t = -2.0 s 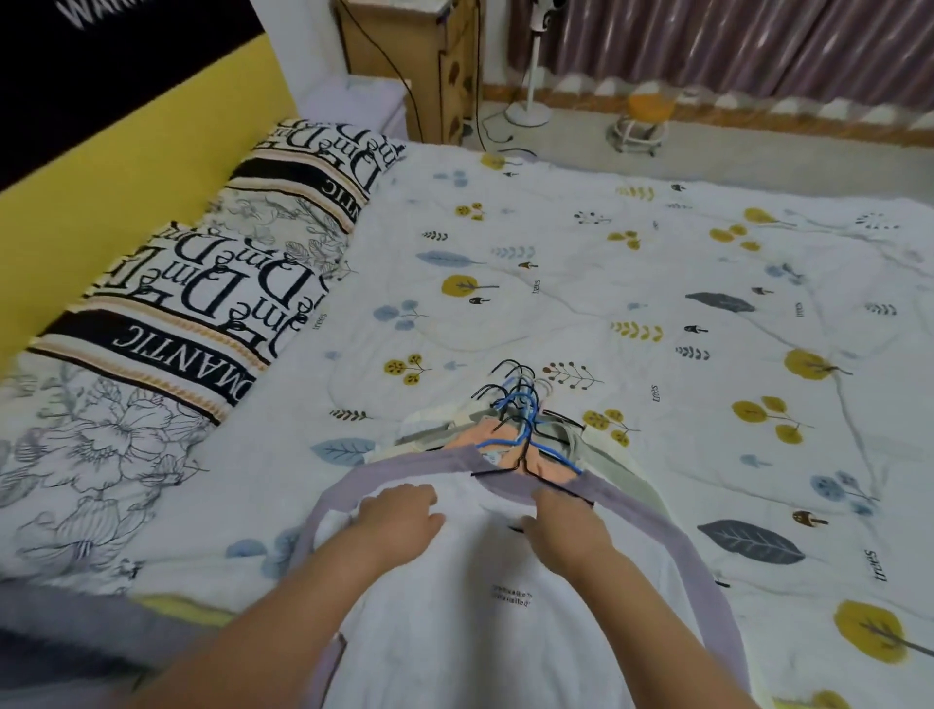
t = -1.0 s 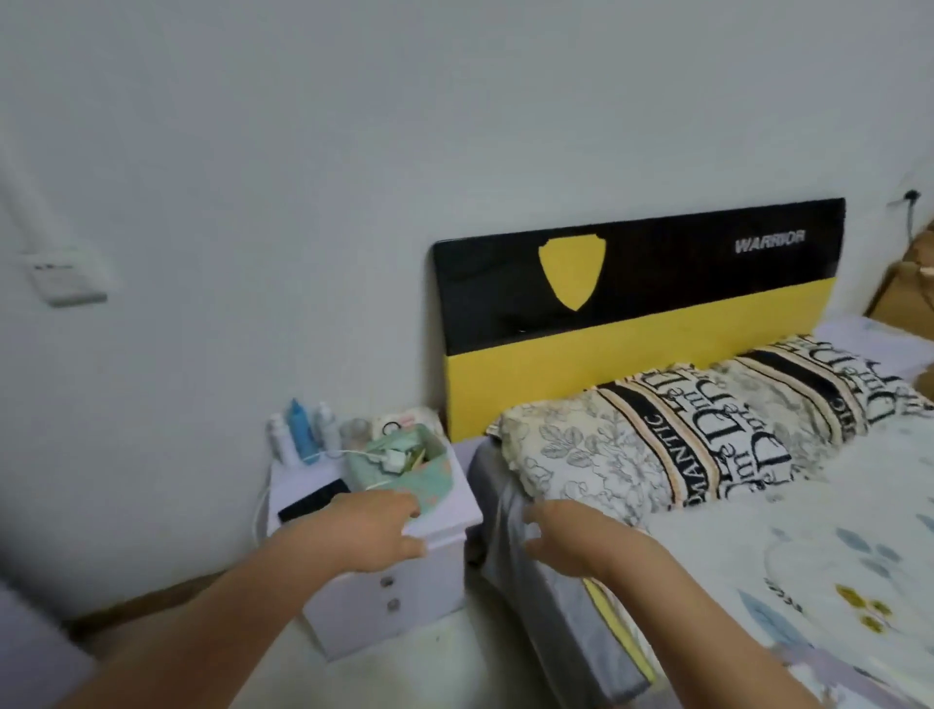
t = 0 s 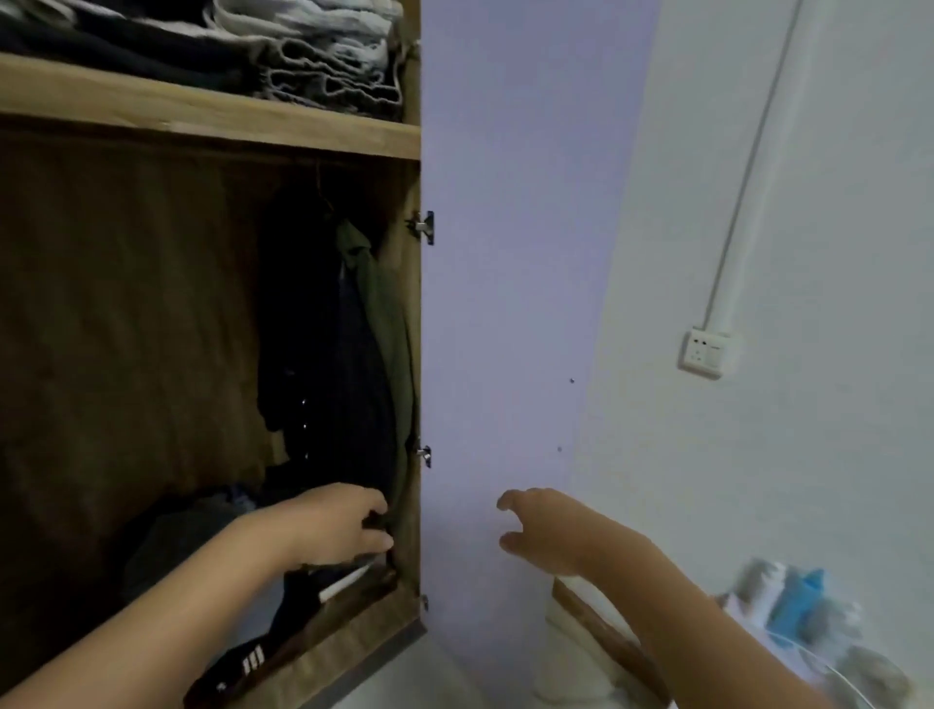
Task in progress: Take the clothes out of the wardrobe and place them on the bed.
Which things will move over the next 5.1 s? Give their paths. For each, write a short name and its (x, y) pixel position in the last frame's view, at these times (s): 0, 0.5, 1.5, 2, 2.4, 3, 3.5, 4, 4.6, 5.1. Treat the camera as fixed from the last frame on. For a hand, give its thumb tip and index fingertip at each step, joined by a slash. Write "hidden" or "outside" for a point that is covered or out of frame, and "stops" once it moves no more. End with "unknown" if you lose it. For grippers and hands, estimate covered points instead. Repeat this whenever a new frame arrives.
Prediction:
black leather jacket on blue hanger: (321, 358) (321, 358) (321, 358) (321, 322) (329, 330) (377, 396) (522, 513) (662, 699) outside hidden
left hand: (398, 534)/(394, 498) (298, 415)/(295, 400) (262, 288)/(267, 269) (242, 268)/(246, 250) (236, 250)/(243, 241) (300, 250)/(306, 244) (467, 335)/(458, 342) (676, 478)/(654, 472) unknown
right hand: (499, 526)/(492, 489) (364, 384)/(360, 362) (306, 253)/(310, 244) (294, 258)/(271, 223) (295, 257)/(273, 220) (357, 329)/(329, 301) (532, 429)/(560, 459) (765, 704)/outside unknown

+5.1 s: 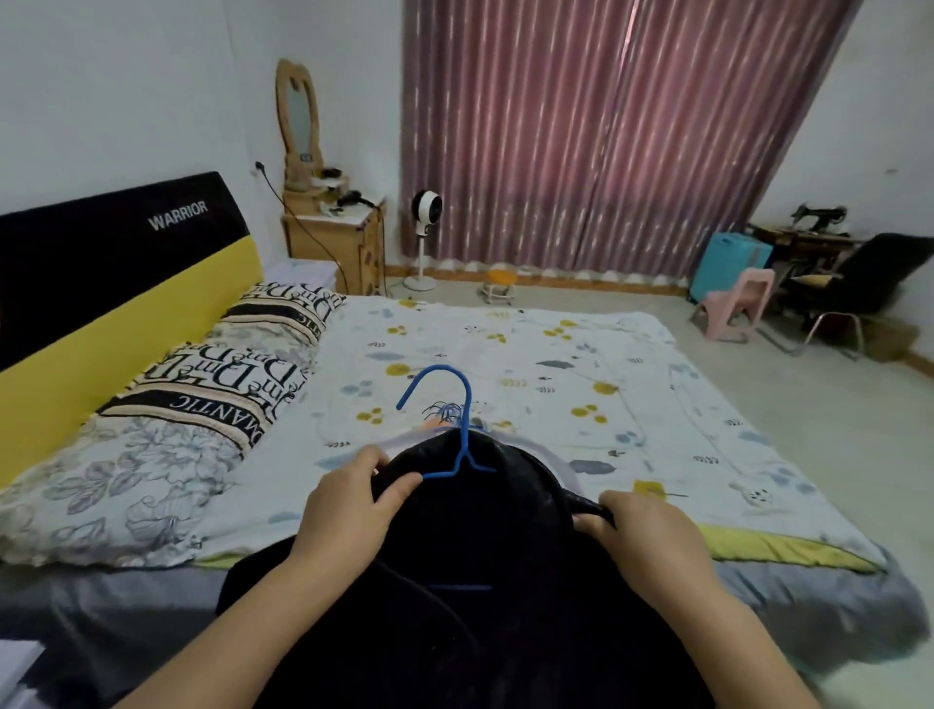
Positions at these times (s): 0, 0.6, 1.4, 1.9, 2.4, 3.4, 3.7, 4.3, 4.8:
black leather jacket on blue hanger: (467, 599) (453, 458) (465, 438) (464, 464) (462, 467) (411, 465) (411, 465) hidden hidden
left hand: (416, 464)/(390, 470) (435, 369)/(420, 374) (441, 399)/(421, 387) (441, 435)/(419, 430) (436, 435)/(418, 424) (296, 437)/(283, 428) (210, 473)/(182, 467) outside unknown
right hand: (562, 502)/(613, 529) (524, 398)/(548, 415) (503, 400)/(517, 409) (477, 440)/(488, 439) (478, 434)/(489, 423) (342, 439)/(343, 435) (259, 445)/(246, 434) outside unknown

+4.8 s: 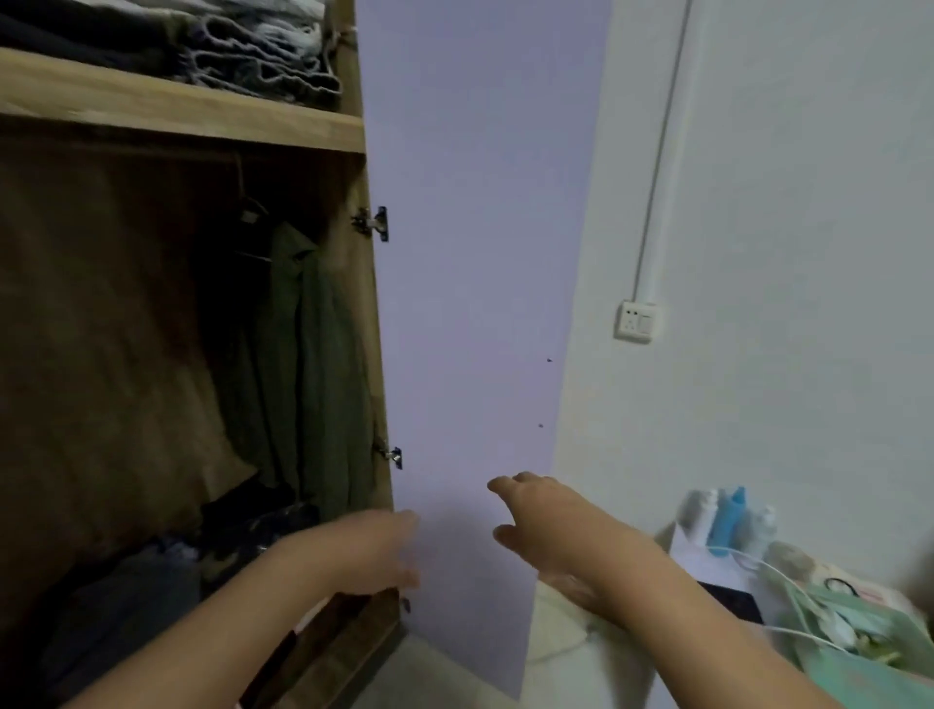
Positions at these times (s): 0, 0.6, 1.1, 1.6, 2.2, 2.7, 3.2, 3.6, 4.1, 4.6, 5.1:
green striped jacket on pink hanger: (299, 373) (299, 373) (299, 373) (298, 331) (275, 326) (281, 360) (347, 433) (416, 459) (520, 507) outside outside
left hand: (424, 570)/(418, 551) (318, 394)/(307, 371) (276, 307)/(270, 292) (225, 272)/(223, 256) (207, 264)/(209, 248) (196, 254)/(190, 240) (261, 295)/(261, 307) (346, 321)/(340, 338) (479, 354)/(460, 370) (771, 491)/(747, 500) outside
right hand: (491, 519)/(490, 483) (364, 343)/(352, 325) (314, 249)/(308, 229) (275, 239)/(277, 237) (277, 225)/(269, 216) (307, 266)/(293, 259) (398, 322)/(391, 323) (464, 336)/(479, 344) (607, 414)/(648, 444) outside unknown

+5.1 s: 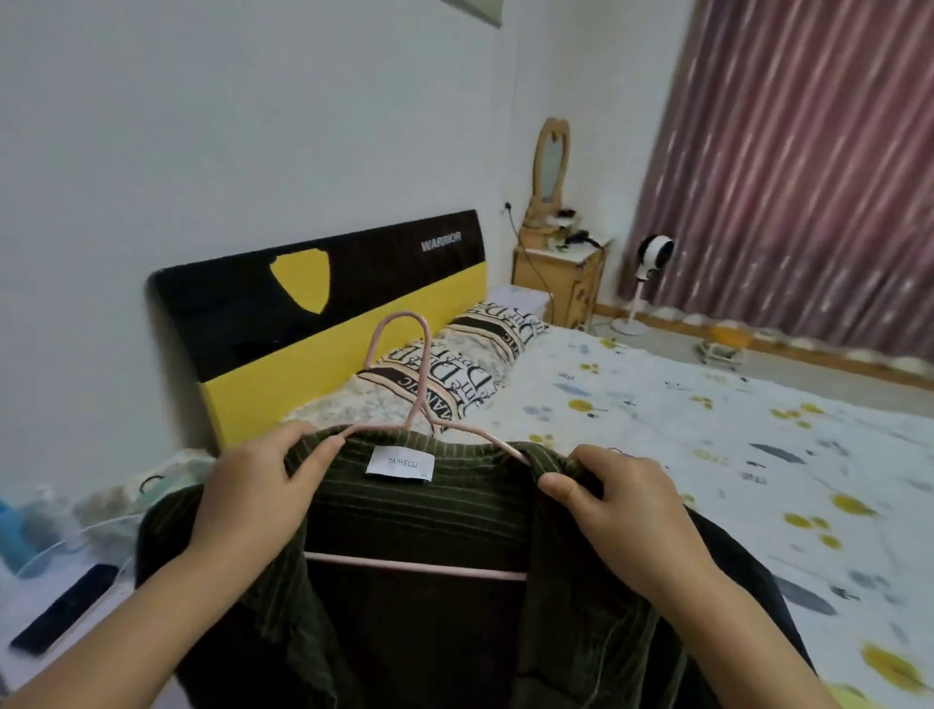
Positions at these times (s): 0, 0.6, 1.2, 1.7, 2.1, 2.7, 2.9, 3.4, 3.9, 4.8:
green striped jacket on pink hanger: (416, 592) (602, 628) (685, 540) (761, 538) outside outside outside outside outside outside
left hand: (334, 430)/(321, 431) (576, 446)/(561, 456) (651, 421)/(638, 431) (750, 432)/(744, 439) (930, 523)/outside outside outside outside outside outside
right hand: (536, 464)/(582, 494) (786, 563)/(848, 627) (810, 485)/(852, 517) (911, 524)/outside outside unknown

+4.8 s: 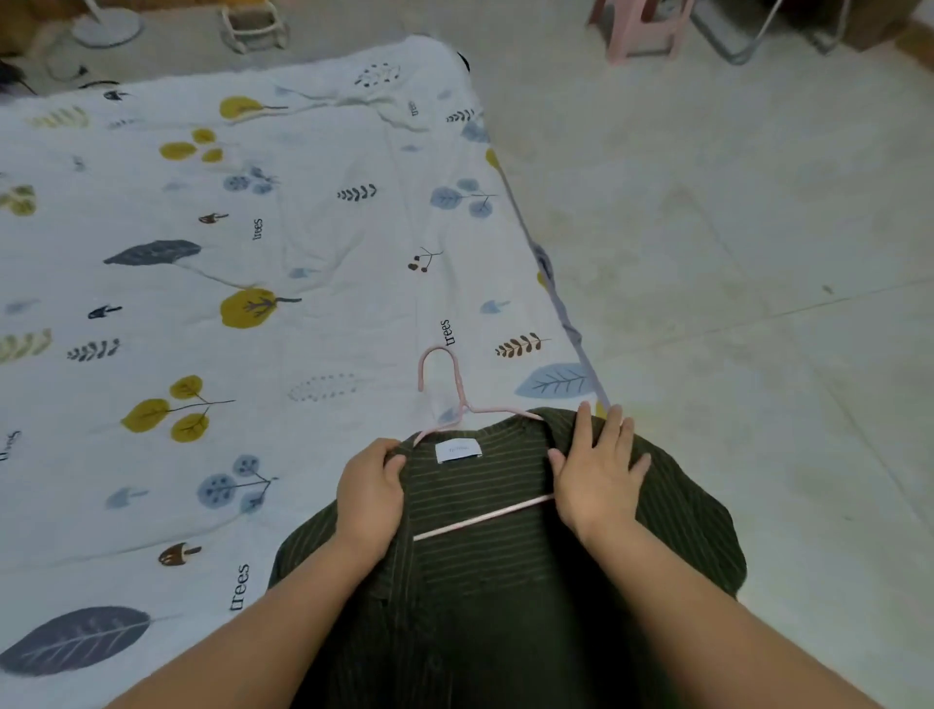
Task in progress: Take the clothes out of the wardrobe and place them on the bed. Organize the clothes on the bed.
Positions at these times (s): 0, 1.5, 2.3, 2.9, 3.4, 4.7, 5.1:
black leather jacket on blue hanger: (46, 583) (46, 583) (46, 583) (46, 583) (46, 583) outside outside
green striped jacket on pink hanger: (496, 577) (453, 590) stops
left hand: (390, 450)/(403, 447) (340, 705)/(343, 581) unknown
right hand: (557, 441)/(592, 398) (698, 636)/(654, 548) unknown

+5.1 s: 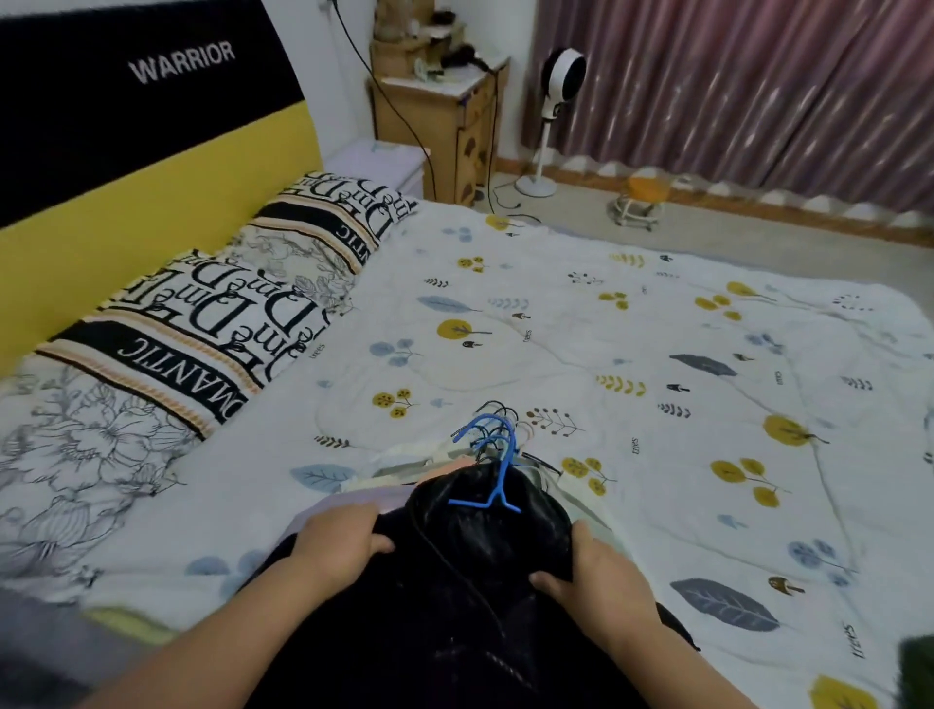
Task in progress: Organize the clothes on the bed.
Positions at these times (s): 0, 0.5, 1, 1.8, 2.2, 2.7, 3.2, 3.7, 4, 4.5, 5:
black leather jacket on blue hanger: (467, 621) outside outside outside outside outside (125, 306) (164, 360) (162, 368) (159, 391) (159, 391)
left hand: (393, 537)/(389, 514) outside outside unknown
right hand: (527, 563)/(564, 540) outside/(483, 693) outside outside outside outside (125, 236)/(168, 215) (131, 300)/(179, 285) (139, 305)/(179, 284) (120, 282)/(135, 283) (101, 309)/(126, 312)

